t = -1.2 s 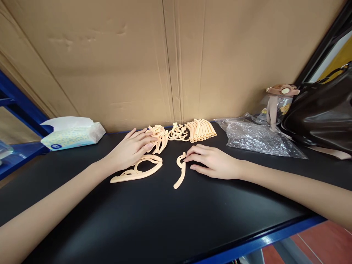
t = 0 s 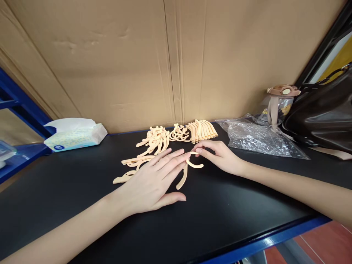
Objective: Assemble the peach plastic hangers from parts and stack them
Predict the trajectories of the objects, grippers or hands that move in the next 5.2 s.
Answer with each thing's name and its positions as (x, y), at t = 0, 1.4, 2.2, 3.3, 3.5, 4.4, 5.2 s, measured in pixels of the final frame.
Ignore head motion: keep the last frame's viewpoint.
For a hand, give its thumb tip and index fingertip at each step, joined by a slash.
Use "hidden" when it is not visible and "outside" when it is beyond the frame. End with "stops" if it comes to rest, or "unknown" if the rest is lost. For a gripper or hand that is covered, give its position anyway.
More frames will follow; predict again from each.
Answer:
peach plastic hanger hook: (193, 164) (202, 168) stops
short notched peach hanger extension: (184, 175) (184, 175) (184, 175) (184, 175) (184, 175) (184, 175) (180, 159)
short notched peach hanger extension: hidden hidden (143, 146) (175, 152) (186, 169) (190, 170) (185, 166)
left hand: (188, 199)/(189, 162) (156, 148)/(154, 147) (150, 150)/(141, 154) (175, 158)/(166, 170) (185, 179)/(176, 188) (184, 191)/(194, 182) (180, 179)/(185, 179)
right hand: (197, 150)/(195, 153) (203, 150)/(196, 156) (205, 150)/(195, 157) (199, 153)/(190, 134) (197, 160)/(188, 153) (195, 158)/(189, 158) (197, 161)/(188, 162)

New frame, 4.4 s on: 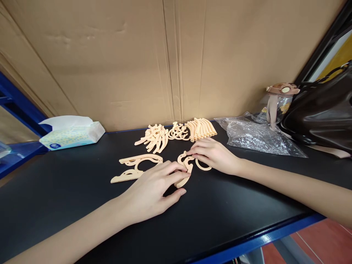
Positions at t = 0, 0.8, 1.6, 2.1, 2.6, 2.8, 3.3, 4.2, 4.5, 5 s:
short notched peach hanger extension: (189, 168) (183, 165) (185, 162) stops
left hand: (183, 189)/(192, 180) (178, 177)/(184, 178) (174, 174)/(185, 171) (176, 174)/(183, 167) (175, 175)/(182, 168) (175, 173)/(183, 165) (174, 173)/(182, 168) stops
right hand: (193, 157)/(187, 157) (195, 159)/(186, 160) (193, 156)/(190, 156) (194, 156)/(191, 156) (212, 129)/(209, 129) (216, 129)/(212, 128) (218, 128)/(216, 131) (217, 129)/(216, 129) (217, 129)/(220, 131) (223, 127)/(226, 124)

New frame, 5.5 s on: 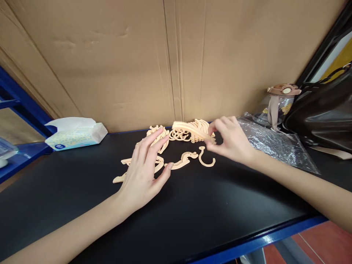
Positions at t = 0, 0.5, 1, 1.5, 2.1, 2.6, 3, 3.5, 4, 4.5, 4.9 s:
long curved peach hanger arm: (193, 131) (185, 169) (187, 177) (188, 175) (188, 175) (185, 175) (188, 175) stops
long curved peach hanger arm: (194, 127) (185, 164) (187, 173) stops
left hand: (169, 162)/(171, 137) (177, 169)/(179, 165) (180, 180)/(184, 174) (179, 180)/(188, 173) (179, 179)/(186, 165) (188, 202)/(185, 207) (176, 182)/(176, 184) (172, 167)/(175, 165) (174, 170)/(179, 168) (175, 170)/(179, 168) (178, 173)/(181, 165)
right hand: (209, 139)/(212, 136) (203, 168)/(201, 167) (204, 177)/(198, 173) (197, 179)/(194, 172) (193, 183)/(187, 164) (196, 210)/(179, 183) (196, 175)/(194, 169) (199, 150)/(198, 152) (203, 147)/(197, 151) (200, 152)/(193, 152) (201, 152)/(193, 152)

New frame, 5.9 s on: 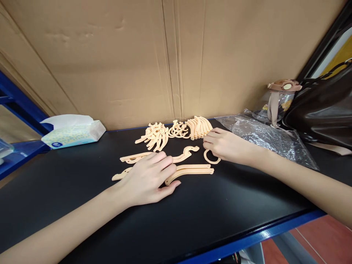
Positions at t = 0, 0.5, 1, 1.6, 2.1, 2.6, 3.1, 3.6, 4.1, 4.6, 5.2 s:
peach plastic hanger hook: (207, 158) (208, 148) (203, 139) (199, 143) (200, 146) (197, 152) (197, 153) (194, 155) (197, 152) (201, 153) (201, 154)
long curved peach hanger arm: (189, 171) (197, 170) (182, 174) (167, 169) (179, 172) (180, 177) (181, 179) (182, 180) (183, 177) (179, 178) (175, 181)
left hand: (178, 180)/(168, 180) (175, 167)/(170, 169) (165, 155)/(168, 152) (164, 147)/(168, 152) (181, 174)/(186, 167) (185, 180)/(186, 172) (186, 184)/(186, 175) (186, 183)/(183, 181) (186, 181)/(183, 179) (186, 179)/(189, 169) (183, 180)/(185, 179)
right hand: (211, 147)/(211, 150) (209, 147)/(208, 148) (197, 155)/(201, 154) (196, 156)/(196, 157) (197, 159)/(198, 150) (195, 166)/(196, 156) (196, 165)/(198, 157) (193, 168)/(194, 160) (192, 166)/(199, 160) (193, 167)/(185, 145) (193, 166)/(183, 147)

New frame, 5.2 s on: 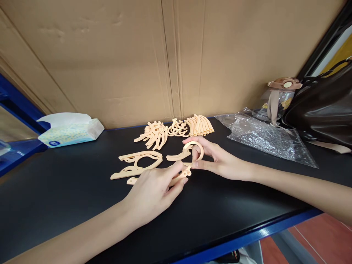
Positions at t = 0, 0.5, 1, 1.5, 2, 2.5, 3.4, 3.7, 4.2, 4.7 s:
peach plastic hanger hook: (200, 153) (199, 154) (191, 152) (183, 148) (173, 142) (176, 148) (181, 154) (183, 153) (187, 154) (190, 156)
long curved peach hanger arm: (174, 180) (172, 181) (169, 187) (162, 185) (153, 188) (154, 192) (158, 193) (162, 191) (168, 182) (169, 184)
long curved peach hanger arm: (186, 164) (186, 164) (186, 164) (189, 166) (191, 172) (191, 167) (192, 173) (192, 174) (196, 174) (198, 175)
left hand: (182, 179)/(184, 178) (181, 177)/(184, 174) (188, 171)/(184, 182) (183, 166)/(180, 176) (175, 156)/(181, 162) (181, 161)/(185, 164) (187, 170)/(186, 174) (185, 168)/(187, 174) (189, 181)/(181, 184) (184, 180)/(175, 188)
right hand: (192, 164)/(182, 145) (190, 168)/(180, 144) (193, 167)/(185, 136) (197, 164)/(192, 168) (194, 174)/(196, 169) (192, 172)/(199, 165) (191, 179)/(198, 172) (191, 181)/(199, 175) (192, 178)/(206, 178) (192, 180)/(208, 178)

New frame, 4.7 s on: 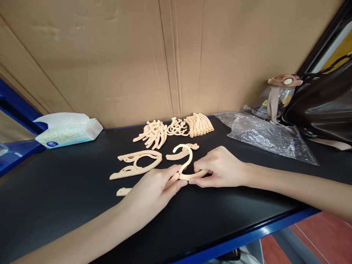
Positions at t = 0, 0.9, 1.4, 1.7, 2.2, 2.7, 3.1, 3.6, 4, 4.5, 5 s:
peach plastic hanger hook: (190, 155) (187, 156) (194, 154) (187, 153) (195, 161) (203, 158) hidden hidden hidden (201, 148) (200, 143)
short notched peach hanger extension: (185, 153) (185, 153) (185, 153) (185, 153) (185, 153) (185, 153) (181, 156) (180, 157) (182, 163) (182, 164) (178, 165)
long curved peach hanger arm: (168, 183) (171, 181) (183, 181) (186, 186) (195, 171) (202, 165) (199, 166) (201, 164) (197, 163) (191, 168) (191, 165)
long curved peach hanger arm: (198, 175) (192, 149) (192, 143) (190, 146) (188, 158) (195, 156) (192, 156) (206, 147) (206, 141) (201, 143) (202, 137)
left hand: (184, 180)/(175, 188) (185, 182)/(168, 188) (183, 186)/(179, 189) (184, 191)/(185, 187) (179, 177)/(181, 175) (176, 172)/(184, 164) (171, 168)/(178, 167) (167, 162)/(176, 156) (168, 170)/(176, 168) (170, 171)/(181, 173) (171, 172)/(171, 177)
right hand: (192, 180)/(209, 177) (194, 164)/(187, 159) (195, 152)/(195, 154) (199, 158)/(193, 158) (202, 154)/(199, 163) (211, 151)/(207, 161) (196, 172)/(196, 165) (204, 163)/(203, 165) (202, 163)/(203, 165) (198, 168)/(199, 172) (198, 164)/(200, 168)

